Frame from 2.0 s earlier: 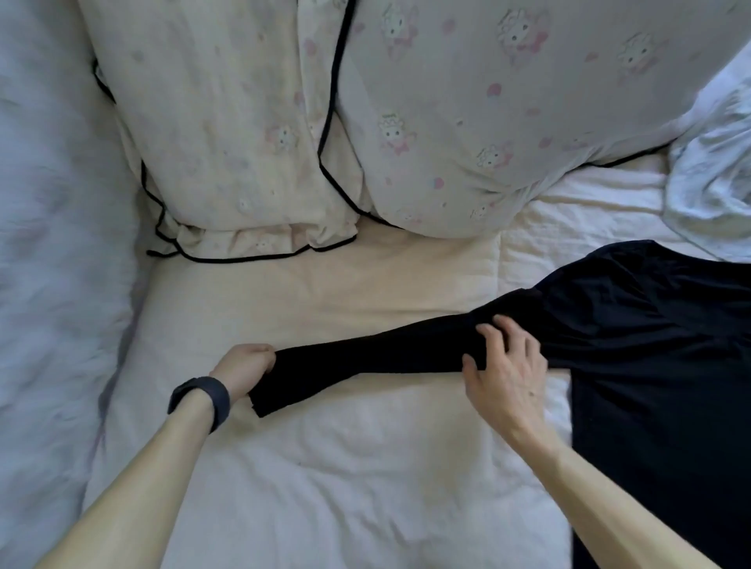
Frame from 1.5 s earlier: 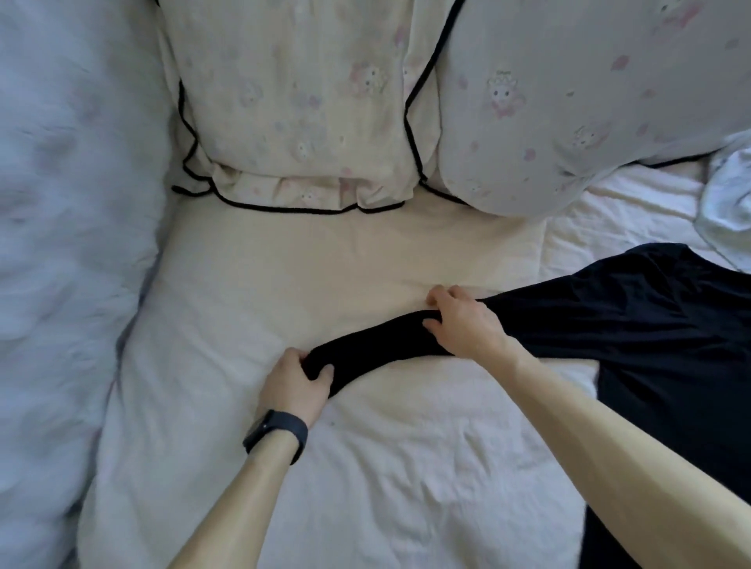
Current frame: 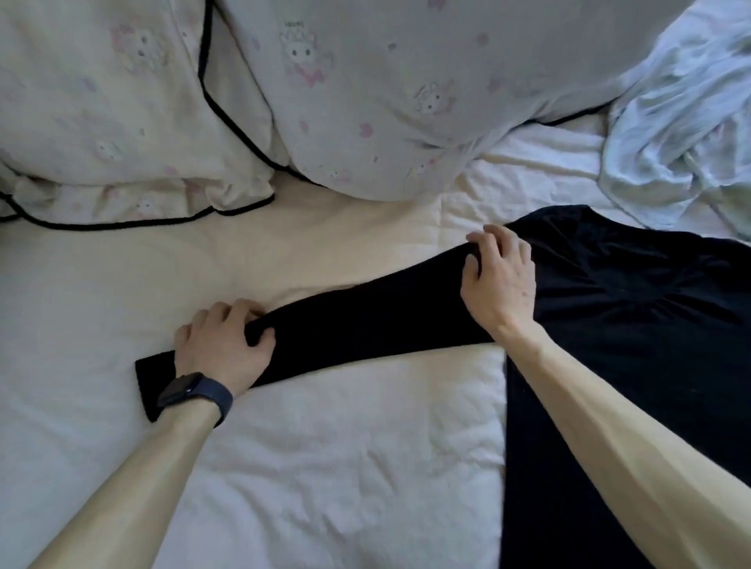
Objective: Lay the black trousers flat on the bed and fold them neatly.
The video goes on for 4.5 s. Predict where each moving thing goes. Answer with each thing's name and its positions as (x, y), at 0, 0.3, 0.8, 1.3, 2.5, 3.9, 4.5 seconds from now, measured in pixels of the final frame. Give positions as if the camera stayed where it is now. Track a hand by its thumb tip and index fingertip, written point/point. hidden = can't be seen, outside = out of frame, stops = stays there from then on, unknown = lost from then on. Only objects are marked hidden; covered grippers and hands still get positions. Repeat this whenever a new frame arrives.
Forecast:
black long-sleeved shirt: (634, 352) (552, 346) (459, 344) (530, 391) (719, 464) (658, 419) (615, 388)
left hand: (271, 328)/(259, 314) (165, 379)/(134, 382) (125, 345)/(118, 348) (140, 360)/(110, 325) (372, 407)/(347, 402) (533, 348)/(518, 333) (500, 352)/(500, 339)
right hand: (473, 261)/(473, 241) (326, 324)/(326, 300) (216, 326)/(216, 320) (302, 308)/(312, 282) (431, 359)/(394, 356) (653, 386)/(653, 359) (548, 219)/(546, 235)

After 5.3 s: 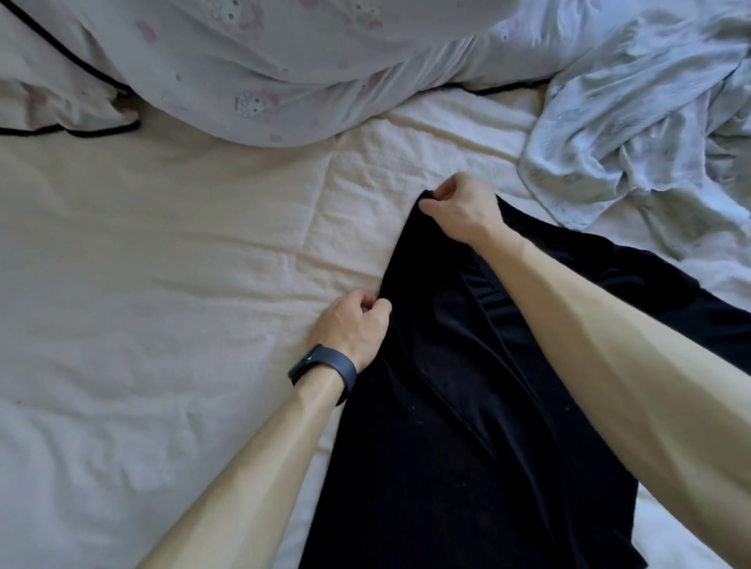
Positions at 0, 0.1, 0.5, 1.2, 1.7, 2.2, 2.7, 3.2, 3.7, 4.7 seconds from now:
black long-sleeved shirt: (481, 393) (483, 388) (506, 415) (523, 422) (527, 433) (533, 446) (536, 447) (515, 430) (496, 431) (502, 416)
left hand: (384, 297)/(379, 301) (389, 295)/(375, 305) (429, 369)/(411, 366) (568, 537)/(561, 544) outside outside outside (488, 470)/(494, 486) (421, 369)/(423, 386) (382, 321)/(361, 327)
right hand: (420, 194)/(435, 204) (427, 198)/(426, 184) (566, 406)/(571, 399) (649, 522)/(642, 527) (637, 556)/outside (643, 566)/outside outside/(663, 566) (597, 440)/(588, 440) (527, 356)/(522, 353) (470, 242)/(472, 231)

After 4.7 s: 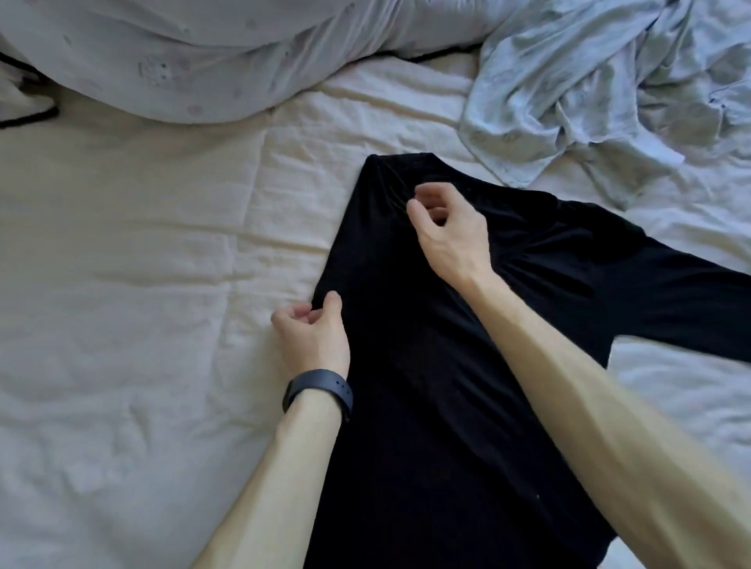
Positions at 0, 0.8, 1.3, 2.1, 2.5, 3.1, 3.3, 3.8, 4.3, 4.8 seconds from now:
black long-sleeved shirt: (458, 375) (460, 380) (479, 385) (628, 360) (697, 366) outside (556, 473) (471, 424) (511, 393) (520, 374)
left hand: (329, 293)/(311, 302) (458, 370)/(460, 311) (504, 424)/(509, 377) outside outside outside (426, 477)/(412, 459) (363, 469)/(334, 420) (636, 241)/(594, 212) (595, 219)/(584, 219)
right hand: (410, 203)/(413, 194) (485, 450)/(509, 406) (545, 528)/(555, 477) outside outside (718, 470)/(700, 441) (563, 523)/(559, 466) (562, 491)/(564, 454) (627, 323)/(587, 327) (618, 337)/(596, 341)

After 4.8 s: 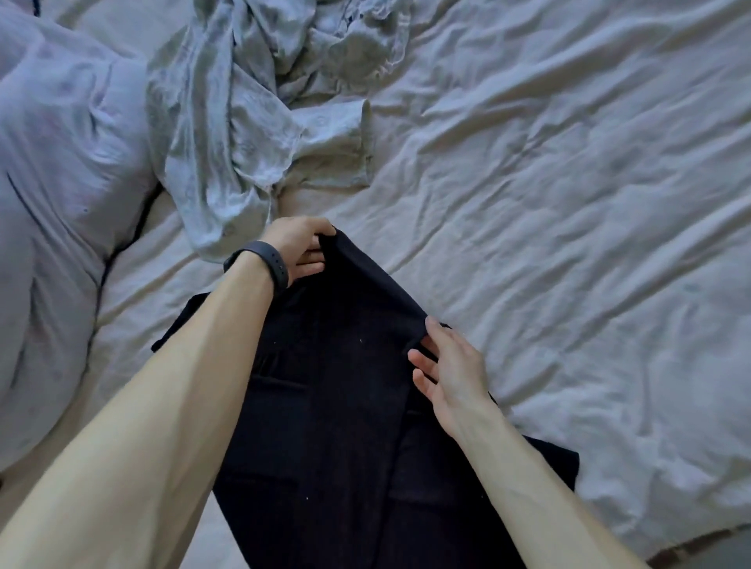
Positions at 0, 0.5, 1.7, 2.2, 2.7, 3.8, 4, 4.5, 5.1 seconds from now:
black long-sleeved shirt: (352, 434) (364, 436) (354, 483) (353, 463) (355, 462) (347, 465) (342, 455) (351, 423) (337, 445)
left hand: (332, 234)/(331, 235) (339, 243)/(328, 210) (451, 551)/(454, 561) (517, 560)/(512, 566) (269, 511)/(273, 481) (319, 454)/(298, 409) (227, 366)/(193, 338) (177, 310)/(170, 316) (376, 487)/(354, 438)
right hand: (426, 316)/(423, 326) (422, 347)/(439, 328) (552, 510)/(559, 516) (561, 515)/(568, 509) (413, 536)/(412, 511) (345, 420)/(344, 384) (306, 275)/(291, 251) (302, 227)/(298, 218) (351, 417)/(338, 374)

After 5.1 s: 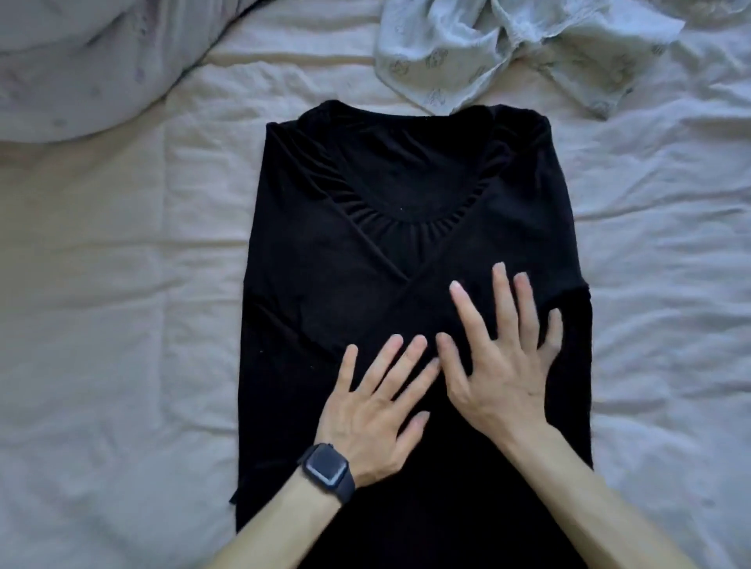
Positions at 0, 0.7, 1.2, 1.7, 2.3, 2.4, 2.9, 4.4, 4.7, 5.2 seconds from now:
black long-sleeved shirt: (411, 352) (411, 368) (412, 391) (411, 461) outside outside outside (423, 388) (425, 392) (421, 376)
left hand: (421, 413)/(432, 355) (329, 499)/(335, 452) outside outside outside outside outside (282, 231)/(274, 244) (271, 274)/(267, 273) (250, 225)/(251, 230)
right hand: (448, 334)/(464, 284) (527, 499)/(545, 447) outside outside outside outside outside (570, 234)/(574, 240) (599, 271)/(595, 274) (594, 243)/(586, 247)

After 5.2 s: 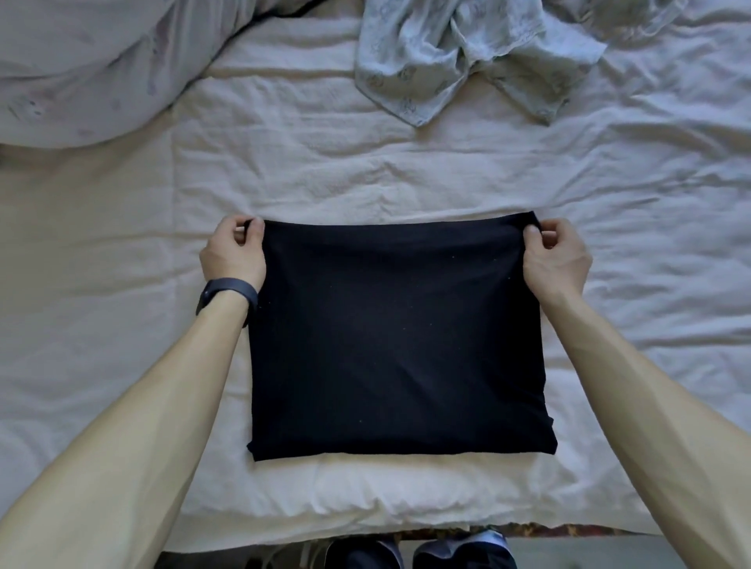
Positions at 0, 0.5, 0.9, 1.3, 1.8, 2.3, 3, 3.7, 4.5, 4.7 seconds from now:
black long-sleeved shirt: (399, 340) (393, 337) (396, 339) (396, 339) (396, 339) (396, 339) (389, 332) (341, 343) (327, 334) (335, 326)
left hand: (252, 217)/(252, 221) (335, 334)/(327, 292) (374, 395)/(372, 350) (337, 324)/(330, 276) (380, 323)/(367, 281) (530, 451)/(522, 397) (478, 419)/(472, 396) (285, 463)/(285, 442) (270, 430)/(255, 423) (271, 415)/(274, 417)
right hand: (537, 226)/(533, 231) (446, 302)/(453, 263) (397, 402)/(399, 359) (463, 302)/(470, 259) (477, 307)/(478, 264) (607, 385)/(614, 337) (527, 267)/(514, 282) (349, 258)/(362, 234) (318, 368)/(352, 339) (354, 423)/(372, 422)

